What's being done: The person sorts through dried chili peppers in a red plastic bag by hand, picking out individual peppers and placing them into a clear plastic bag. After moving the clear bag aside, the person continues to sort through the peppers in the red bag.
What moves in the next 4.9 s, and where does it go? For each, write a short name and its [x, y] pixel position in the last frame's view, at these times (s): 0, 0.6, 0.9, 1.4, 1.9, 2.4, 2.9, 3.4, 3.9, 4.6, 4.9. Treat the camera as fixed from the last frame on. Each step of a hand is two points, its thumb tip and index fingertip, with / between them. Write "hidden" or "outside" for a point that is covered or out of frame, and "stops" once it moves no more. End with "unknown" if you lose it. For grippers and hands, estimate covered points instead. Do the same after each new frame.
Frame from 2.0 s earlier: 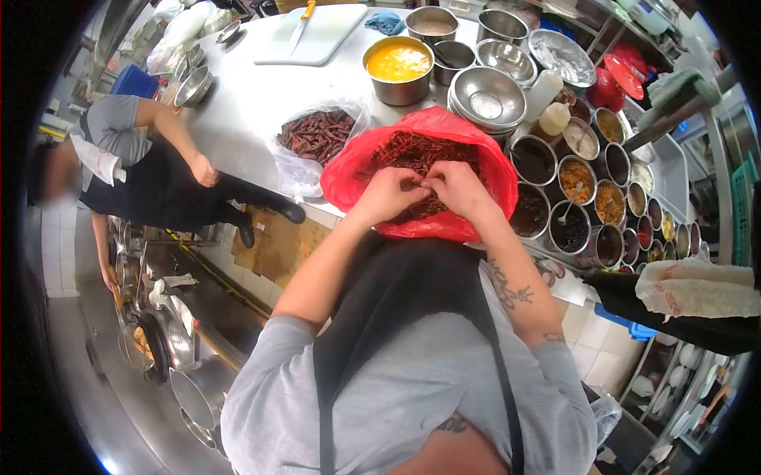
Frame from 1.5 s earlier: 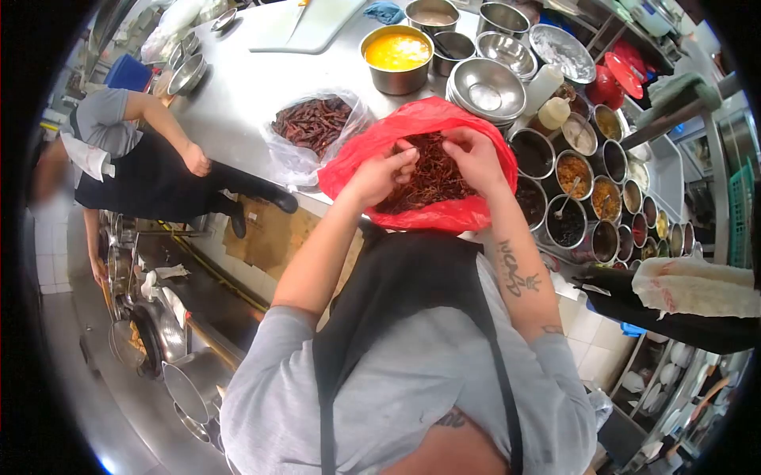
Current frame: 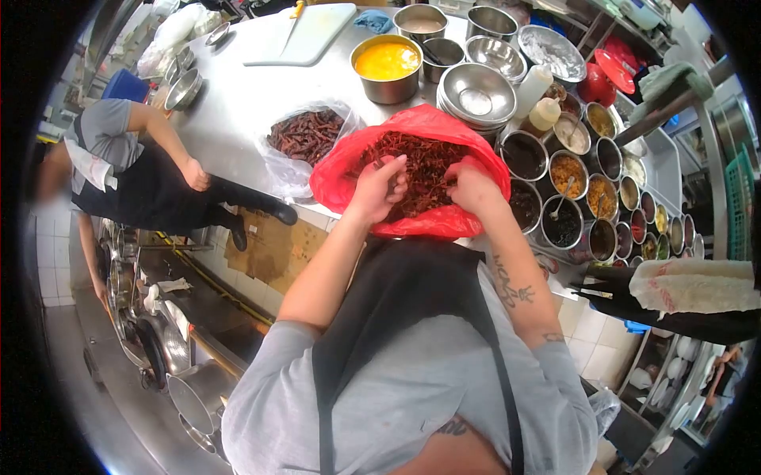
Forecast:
handful of dried chili peppers: [392, 182] [399, 166] [397, 166] [402, 166] [382, 178] [385, 163] [371, 149] [388, 158] [387, 164] [385, 173] [399, 179]
left hand: [401, 160]/[398, 169] [415, 160]/[416, 170] [420, 167]/[413, 174] [424, 168]/[423, 170] [383, 162]/[389, 165] [404, 159]/[408, 160] [394, 148]/[389, 158] [400, 167]/[396, 156] [397, 190]/[399, 175] [398, 179]/[392, 176] [411, 186]/[405, 180]
right hand: [459, 186]/[453, 178] [428, 172]/[427, 173] [428, 178]/[429, 182] [429, 172]/[426, 171] [430, 161]/[429, 156] [421, 162]/[422, 162] [425, 153]/[427, 144] [459, 172]/[455, 158] [429, 192]/[428, 153] [430, 180]/[429, 175] [427, 174]/[427, 172]

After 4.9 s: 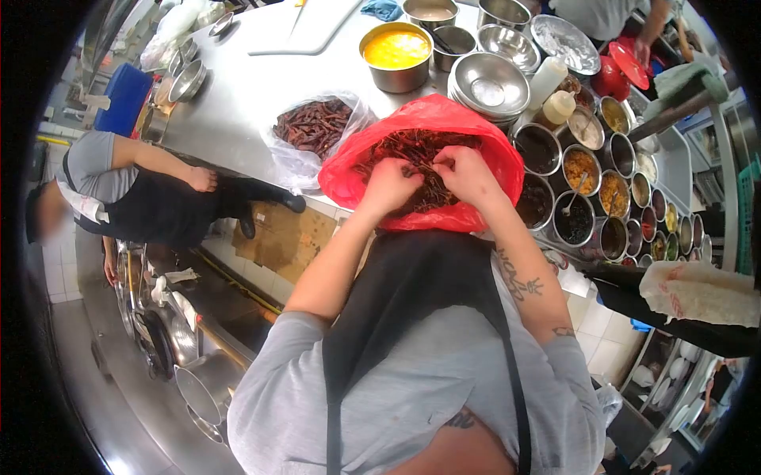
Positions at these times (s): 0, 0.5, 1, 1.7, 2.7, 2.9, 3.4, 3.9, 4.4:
handful of dried chili peppers: [409, 171] [388, 159] [371, 174] [407, 172] [403, 169] [400, 166] [378, 180] [378, 156] [382, 152]
left hand: [421, 178]/[415, 172] [410, 153]/[411, 162] [369, 148]/[380, 160] [423, 176]/[417, 167] [410, 175]/[408, 165] [416, 170]/[418, 166] [382, 155]/[383, 161] [399, 155]/[398, 155] [403, 145]/[406, 152]
right hand: [438, 167]/[438, 164] [420, 171]/[422, 171] [443, 163]/[437, 156] [422, 167]/[429, 168] [430, 169]/[427, 164] [425, 169]/[423, 165] [417, 177]/[420, 172] [411, 154]/[413, 154] [414, 152]/[414, 155]

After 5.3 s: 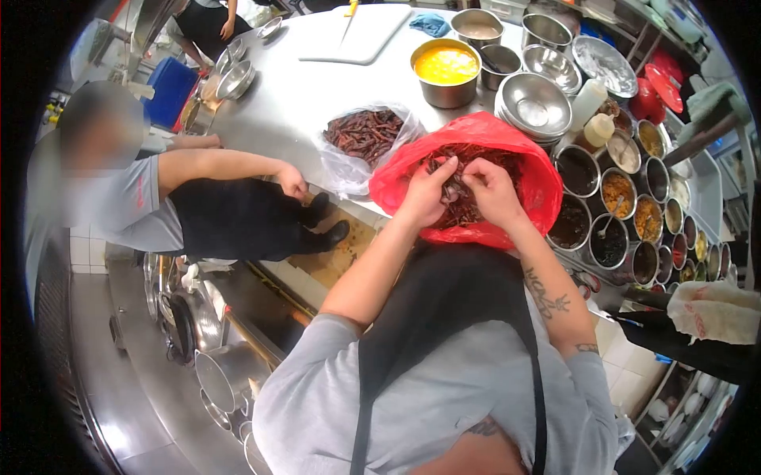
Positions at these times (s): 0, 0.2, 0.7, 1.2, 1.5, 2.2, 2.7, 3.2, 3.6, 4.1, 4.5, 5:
handful of dried chili peppers: [449, 188] [436, 187] [374, 122] hidden hidden hidden hidden hidden hidden hidden hidden hidden
small bunch of dried chili peppers: hidden hidden hidden hidden hidden hidden hidden hidden hidden hidden [468, 178] [450, 172]
left hand: [452, 159]/[455, 165] [443, 163]/[448, 171] [381, 128]/[365, 109] [450, 225]/[471, 186] [464, 207]/[467, 159] [448, 166]/[449, 159] [462, 172]/[459, 162] [439, 165]/[440, 162] [454, 190]/[451, 191] [456, 190]/[454, 188] [477, 184]/[477, 177] [466, 182]/[466, 176]
right hand: [465, 176]/[465, 178] [471, 172]/[470, 175] [486, 172]/[490, 165] [506, 212]/[503, 182] [490, 202]/[490, 165] [499, 181]/[494, 174] [484, 177]/[483, 172] [483, 189]/[488, 186] [490, 203]/[487, 198] [479, 191]/[482, 184] [476, 176]/[477, 178] [495, 179]/[498, 169]

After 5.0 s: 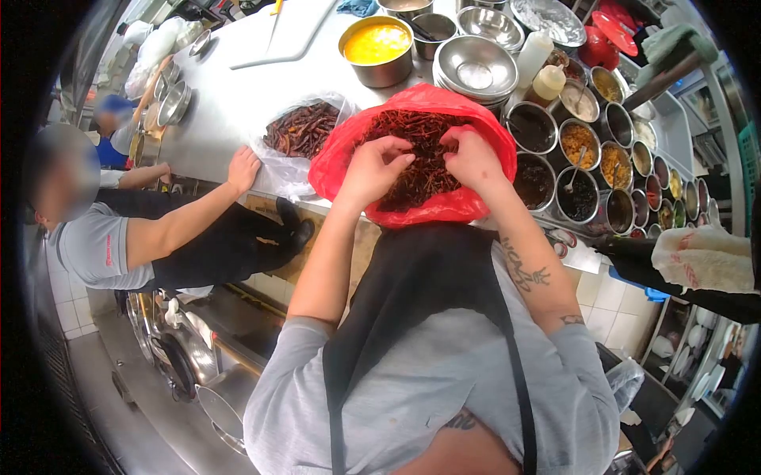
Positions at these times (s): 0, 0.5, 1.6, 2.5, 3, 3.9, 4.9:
small bunch of dried chili peppers: [394, 154] [401, 171] [383, 161] [416, 177] [407, 170] [397, 178] [393, 151]
left hand: [413, 161]/[411, 154] [408, 175]/[407, 168] [378, 143]/[383, 147] [423, 182]/[419, 176] [409, 174]/[406, 173] [391, 175]/[397, 181] [406, 143]/[405, 138]
right hand: [444, 151]/[446, 140] [433, 155]/[434, 150] [428, 164]/[425, 157] [422, 172]/[418, 174] [412, 164]/[413, 170] [402, 165]/[401, 171] [421, 148]/[419, 147]

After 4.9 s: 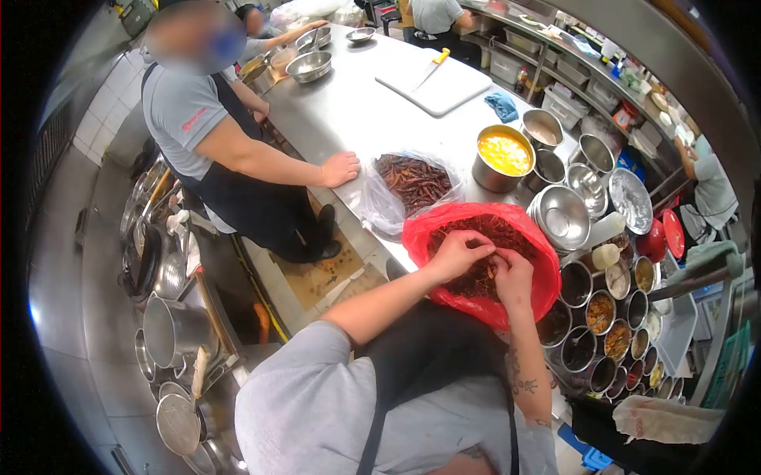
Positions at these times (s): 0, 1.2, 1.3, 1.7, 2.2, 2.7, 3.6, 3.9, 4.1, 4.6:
small bunch of dried chili peppers: [478, 246] [385, 107] [435, 165] [479, 272] [464, 266] [493, 242] [483, 256] [475, 254] [450, 241] [452, 244]
left hand: [492, 247]/[492, 242] [423, 94]/[395, 45] [468, 173]/[470, 152] [482, 252]/[479, 264] [478, 249]/[477, 254] [499, 252]/[499, 245] [488, 249]/[486, 252] [477, 235]/[478, 249] [456, 221]/[453, 231] [460, 226]/[461, 232]
right hand: [498, 257]/[496, 255] [496, 272]/[500, 273] [500, 260]/[504, 267] [487, 279]/[486, 278] [498, 249]/[501, 247] [504, 245]/[501, 245] [492, 262]/[492, 258] [477, 265]/[478, 265] [479, 258]/[487, 239] [489, 265]/[491, 245]

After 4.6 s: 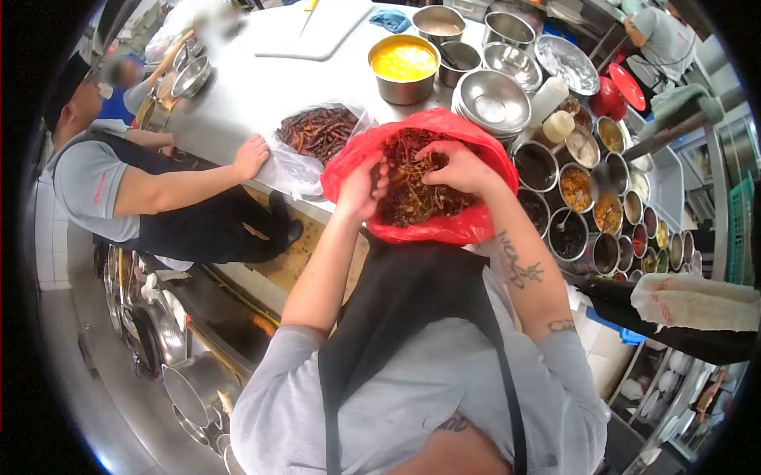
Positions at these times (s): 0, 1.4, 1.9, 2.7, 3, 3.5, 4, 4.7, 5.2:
small bunch of dried chili peppers: [377, 177] [422, 191] [399, 191] [423, 175] [431, 181] [428, 177] [413, 178] [417, 171] [419, 182]
left hand: [378, 155]/[381, 161] [426, 200]/[425, 193] [408, 170]/[405, 182] [433, 174]/[436, 177] [441, 191]/[437, 182] [438, 183]/[436, 179] [420, 173]/[415, 176] [425, 167]/[430, 170] [434, 188]/[431, 180]
right hand: [426, 183]/[419, 160] [436, 194]/[431, 191] [450, 188]/[452, 180] [440, 176]/[435, 163] [442, 170]/[443, 168] [441, 172]/[443, 170] [434, 197]/[431, 176] [436, 169]/[435, 159] [433, 177]/[432, 175]

